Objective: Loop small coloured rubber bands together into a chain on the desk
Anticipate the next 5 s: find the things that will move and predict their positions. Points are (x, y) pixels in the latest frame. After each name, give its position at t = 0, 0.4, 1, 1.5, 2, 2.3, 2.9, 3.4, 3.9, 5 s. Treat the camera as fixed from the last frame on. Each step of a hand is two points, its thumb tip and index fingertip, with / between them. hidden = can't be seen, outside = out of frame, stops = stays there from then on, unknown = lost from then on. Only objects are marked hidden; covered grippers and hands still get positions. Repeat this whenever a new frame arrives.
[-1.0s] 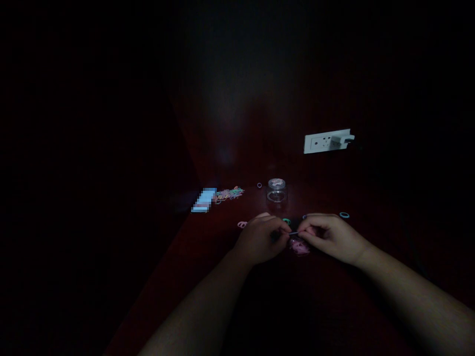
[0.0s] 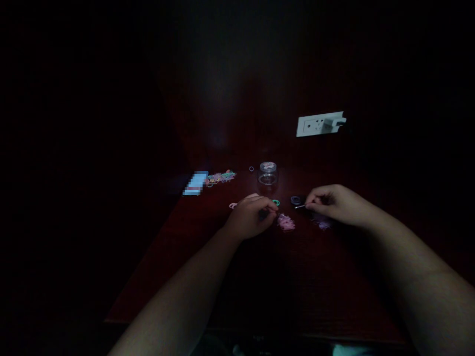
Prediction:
pale purple rubber band: (300, 207) (289, 213) (317, 206) hidden hidden hidden hidden hidden hidden hidden
left hand: (275, 213)/(278, 212) (288, 222)/(283, 211) (279, 217)/(280, 218) (279, 216)/(279, 219) (280, 216)/(280, 218) (280, 216)/(280, 219) (279, 214)/(279, 217) (275, 209)/(274, 212) (217, 193)/(217, 188) (222, 190)/(221, 185)
right hand: (305, 207)/(309, 211) (294, 212)/(297, 216) (321, 208)/(324, 210) (328, 216)/(333, 217) (325, 198)/(324, 201) (317, 206)/(313, 211) (318, 201)/(318, 206) (312, 197)/(314, 197) (313, 192)/(317, 193) (308, 191)/(315, 194)

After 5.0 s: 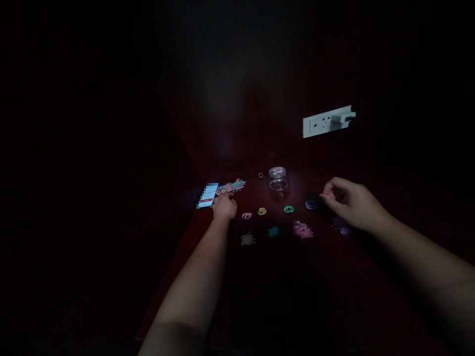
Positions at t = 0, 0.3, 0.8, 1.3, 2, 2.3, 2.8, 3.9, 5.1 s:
thin yellowish rubber band: hidden hidden (254, 193) (283, 214) (287, 222) (288, 221) (290, 221) (287, 218) (287, 217)
left hand: (232, 199)/(231, 195) (233, 200)/(233, 196) (250, 195)/(249, 190) (278, 218)/(274, 211) (283, 222)/(281, 212) (284, 224)/(282, 212) (287, 225)/(284, 209) (283, 219)/(282, 208) (282, 220)/(283, 210)
right hand: (320, 196)/(328, 199) (321, 196)/(328, 199) (308, 206)/(312, 208) (285, 214)/(286, 219) (290, 225)/(293, 227) (291, 222)/(294, 227) (291, 222)/(295, 228) (290, 221)/(294, 225) (290, 221)/(289, 218)

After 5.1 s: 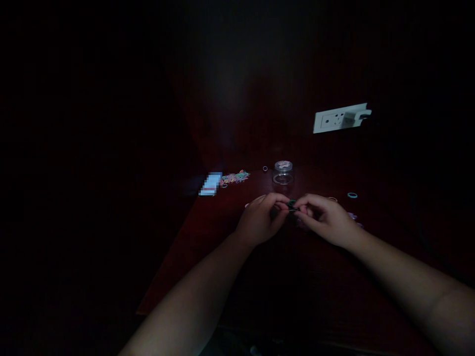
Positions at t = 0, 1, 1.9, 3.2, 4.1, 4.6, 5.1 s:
right hand: (295, 213)/(293, 210) (295, 216)/(298, 219) (295, 216)/(296, 218) (294, 216)/(298, 219) (297, 215)/(293, 217) stops

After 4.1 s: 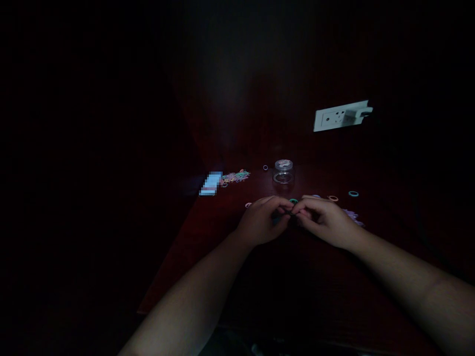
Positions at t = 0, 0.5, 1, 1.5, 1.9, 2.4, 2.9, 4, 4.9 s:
thin yellowish rubber band: (292, 214) (295, 213) (294, 211) (274, 211) (250, 221) hidden hidden hidden hidden
left hand: (287, 217)/(294, 208) (289, 217)/(294, 208) (290, 217)/(294, 208) (270, 212)/(274, 209) (249, 224)/(251, 218) (238, 204)/(241, 203) (237, 197)/(238, 191) (240, 184)/(241, 179) (237, 182)/(239, 182)

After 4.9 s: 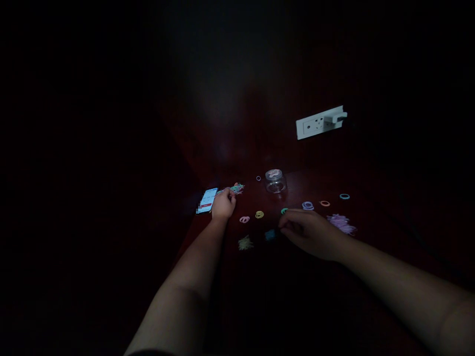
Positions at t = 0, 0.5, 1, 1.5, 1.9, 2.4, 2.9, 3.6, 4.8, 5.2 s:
thin greenish rubber band: hidden (234, 199) (286, 214) (284, 222) stops
left hand: (233, 197)/(234, 196) (233, 200)/(234, 201) (283, 217)/(283, 218) (280, 224)/(282, 224) (279, 223)/(282, 220) (279, 223)/(280, 223) (279, 223)/(279, 225) (281, 226)/(280, 227) (281, 225)/(284, 219) (280, 224)/(281, 222)
right hand: (286, 230)/(283, 232) (285, 229)/(283, 232) (285, 224)/(286, 221) (285, 223)/(288, 227) (284, 224)/(289, 228) (286, 222)/(288, 226) (288, 216)/(287, 220) (285, 222)/(291, 224) stops

